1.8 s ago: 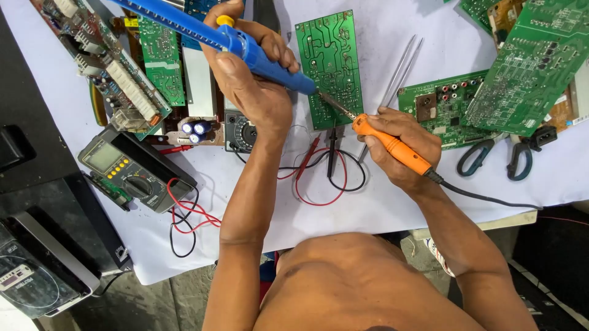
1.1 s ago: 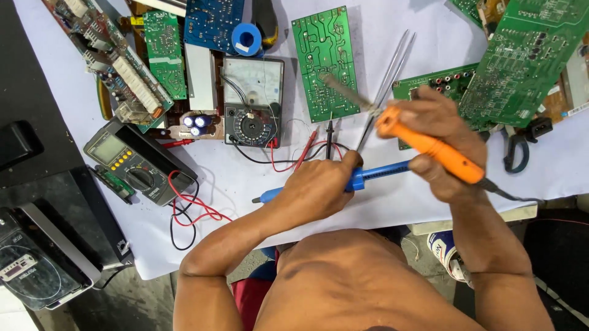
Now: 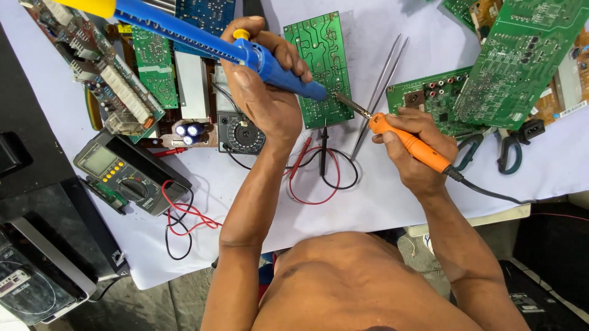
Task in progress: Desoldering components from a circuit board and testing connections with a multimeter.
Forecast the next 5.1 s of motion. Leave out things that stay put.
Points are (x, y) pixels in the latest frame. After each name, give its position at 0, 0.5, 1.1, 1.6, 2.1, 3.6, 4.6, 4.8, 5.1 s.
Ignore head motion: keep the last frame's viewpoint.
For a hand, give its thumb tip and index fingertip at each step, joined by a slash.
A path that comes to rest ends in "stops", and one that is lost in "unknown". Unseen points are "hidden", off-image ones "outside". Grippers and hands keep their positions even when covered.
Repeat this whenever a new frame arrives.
blue and yellow desoldering pump: (248, 55) (276, 79) (352, 180) (224, 51) (271, 53) (259, 67) (336, 186) (290, 132) (238, 64)
orange soldering iron: (407, 142) (498, 134) (454, 139) (413, 131) (411, 134) (416, 139) (480, 153) (441, 143) (413, 142)
left hand: (239, 77)/(260, 28) (277, 95)/(287, 44) (349, 190)/(353, 172) (210, 63)/(235, 19) (273, 76)/(279, 36) (253, 85)/(269, 43) (323, 195)/(328, 183) (317, 153)/(307, 130) (214, 81)/(250, 37)
right hand: (388, 132)/(392, 120) (490, 138)/(507, 107) (442, 145)/(438, 116) (393, 122)/(399, 109) (391, 127)/(397, 111) (396, 132)/(402, 116) (473, 167)/(480, 128) (421, 138)/(429, 116) (393, 136)/(398, 120)

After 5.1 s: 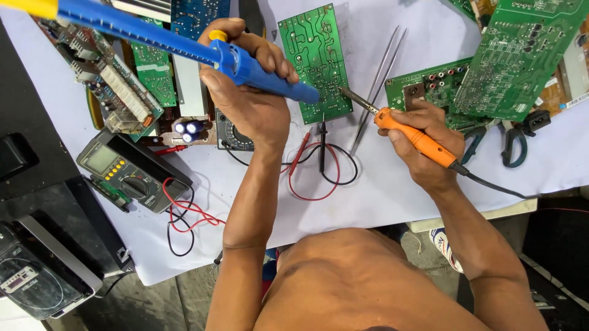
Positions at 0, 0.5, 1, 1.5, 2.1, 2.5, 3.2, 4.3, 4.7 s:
blue and yellow desoldering pump: (230, 61) (255, 58) (255, 57) (249, 74) (373, 202) (227, 92) (248, 77) (246, 75) (277, 51)
orange soldering iron: (412, 136) (417, 135) (417, 133) (496, 133) (404, 177) (412, 139) (456, 137) (417, 150) (415, 149)
left hand: (206, 78)/(242, 33) (247, 81)/(264, 28) (248, 79)/(266, 28) (243, 95)/(253, 40) (363, 205)/(369, 187) (226, 101)/(252, 70) (248, 98)/(252, 54) (231, 92)/(258, 42) (276, 73)/(290, 25)
right hand: (392, 130)/(397, 114) (395, 128)/(400, 113) (395, 126)/(400, 110) (485, 132)/(497, 108) (394, 198)/(385, 154) (394, 129)/(398, 117) (443, 125)/(444, 114) (399, 140)/(402, 127) (396, 140)/(401, 127)

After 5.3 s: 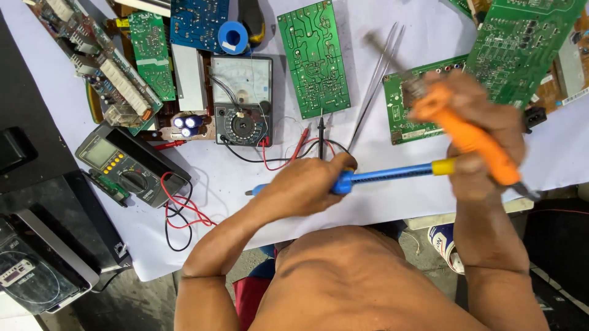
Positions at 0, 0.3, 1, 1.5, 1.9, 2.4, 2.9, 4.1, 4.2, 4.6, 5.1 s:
blue and yellow desoldering pump: (344, 181) (352, 178) (225, 69) (254, 92) (360, 193) (199, 74) (236, 61) (298, 143) (229, 92) (220, 42) (240, 44)
orange soldering iron: (466, 132) (420, 140) (399, 131) (508, 120) (377, 163) (397, 125) (398, 125) (456, 121) (408, 125) (399, 123) (400, 125)
left hand: (341, 194)/(351, 168) (343, 190)/(355, 170) (214, 86)/(229, 43) (293, 107)/(262, 58) (345, 189)/(354, 184) (179, 76)/(218, 45) (225, 79)/(239, 33) (307, 159)/(303, 135) (280, 95)/(262, 71) (199, 57)/(228, 15) (227, 60)/(248, 20)
right hand: (469, 166)/(453, 106) (418, 160)/(413, 114) (378, 125)/(382, 110) (511, 144)/(530, 95) (369, 186)/(354, 141) (374, 120)/(378, 105) (374, 118)/(379, 104) (428, 109)/(438, 90) (386, 119)/(390, 103) (377, 119)/(381, 103) (379, 118)/(383, 104)

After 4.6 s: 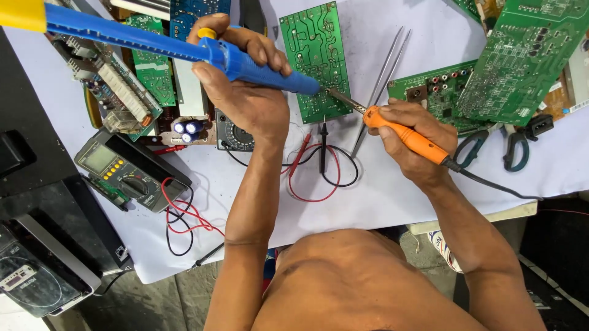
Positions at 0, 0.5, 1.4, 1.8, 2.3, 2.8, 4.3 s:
blue and yellow desoldering pump: (221, 57) (243, 59) (232, 72) (352, 186) (272, 106) (218, 39) (328, 168)
orange soldering iron: (404, 133) (405, 136) (452, 134) (403, 157) (420, 124) (400, 119) (445, 117)
left hand: (200, 74)/(230, 28) (229, 78)/(250, 33) (213, 96)/(238, 47) (340, 194)/(351, 170) (312, 117)/(293, 95) (193, 57)/(222, 10) (319, 177)/(326, 156)
right hand: (382, 128)/(386, 112) (384, 128)/(388, 113) (438, 135)/(444, 113) (385, 180)/(372, 141) (396, 118)/(404, 99) (377, 115)/(382, 98) (438, 129)/(435, 92)

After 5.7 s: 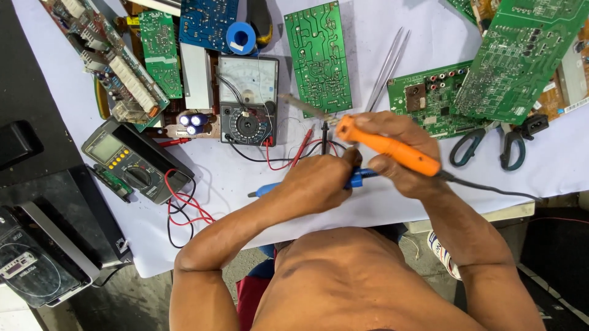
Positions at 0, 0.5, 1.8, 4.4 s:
blue and yellow desoldering pump: (352, 178) (207, 40) (351, 182) (214, 122)
orange soldering iron: (387, 145) (390, 120) (379, 154) hidden
left hand: (348, 191)/(347, 172) (174, 51)/(211, 3) (352, 178)/(355, 174) (240, 134)/(221, 118)
right hand: (372, 163)/(360, 122) (373, 114)/(376, 98) (368, 172)/(359, 134) unknown

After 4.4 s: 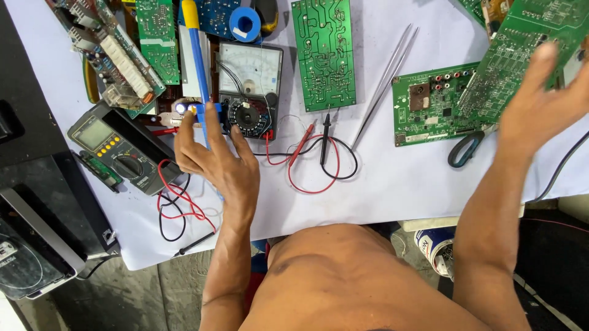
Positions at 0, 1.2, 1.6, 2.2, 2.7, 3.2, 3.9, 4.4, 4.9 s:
long metal tweezers: (385, 84) (430, 98) (386, 107) (401, 97) (400, 98) (396, 103) (393, 105) (396, 105) (380, 107)
left hand: (235, 126)/(216, 108) (360, 102)/(293, 56) (349, 101)/(290, 54) (352, 102)/(282, 54) (351, 103)/(281, 53) (344, 103)/(284, 49) (346, 102)/(285, 47) (339, 100)/(286, 47) (340, 101)/(286, 48)

